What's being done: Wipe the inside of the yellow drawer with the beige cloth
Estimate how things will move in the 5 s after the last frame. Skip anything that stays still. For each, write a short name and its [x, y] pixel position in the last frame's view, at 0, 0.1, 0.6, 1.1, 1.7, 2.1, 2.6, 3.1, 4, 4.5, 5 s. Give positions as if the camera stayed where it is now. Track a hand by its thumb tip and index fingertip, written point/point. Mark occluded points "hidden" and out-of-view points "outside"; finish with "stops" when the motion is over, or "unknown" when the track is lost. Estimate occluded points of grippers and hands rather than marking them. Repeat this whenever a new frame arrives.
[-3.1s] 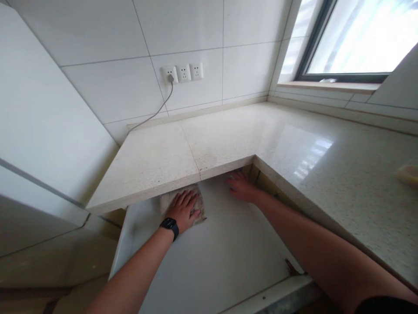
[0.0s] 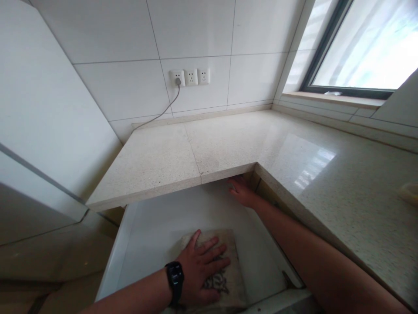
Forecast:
beige patterned cloth: [213, 270] [199, 262] [190, 205] [233, 263] [232, 226] [199, 201] [164, 210] [172, 207] [178, 256] [170, 218] [217, 277]
left hand: [223, 304]/[233, 261] [211, 286]/[219, 249] [200, 203]/[198, 190] [246, 286]/[252, 251] [243, 234]/[245, 213] [208, 198]/[206, 186] [175, 202]/[171, 191] [183, 199]/[176, 189] [187, 271]/[195, 240] [182, 219]/[177, 203] outside/[236, 264]

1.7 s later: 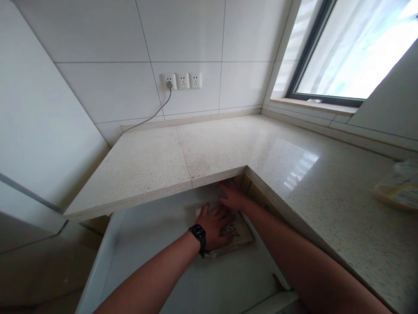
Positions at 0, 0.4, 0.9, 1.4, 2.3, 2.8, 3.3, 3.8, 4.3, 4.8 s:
beige patterned cloth: [223, 230] [190, 206] [154, 216] [162, 213] [167, 265] [160, 224] [207, 286] [140, 307] [181, 298] [230, 276]
left hand: [234, 237]/[236, 216] [200, 202]/[197, 189] [166, 207]/[162, 196] [173, 204]/[166, 194] [176, 281]/[186, 247] [172, 225]/[168, 208] outside/[227, 270] outside/[165, 287] outside/[206, 286] [246, 311]/[251, 263]

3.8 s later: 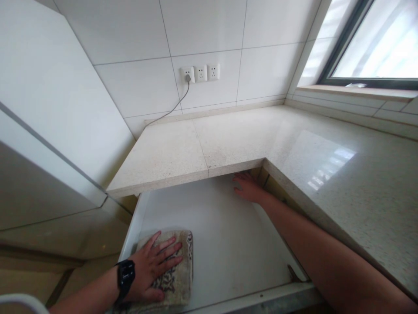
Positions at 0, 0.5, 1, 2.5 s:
beige patterned cloth: [163, 270] [198, 270] [244, 259] [187, 218]
left hand: [166, 303]/[184, 260] [202, 308]/[220, 264] [258, 290]/[265, 251] [199, 221]/[196, 203]

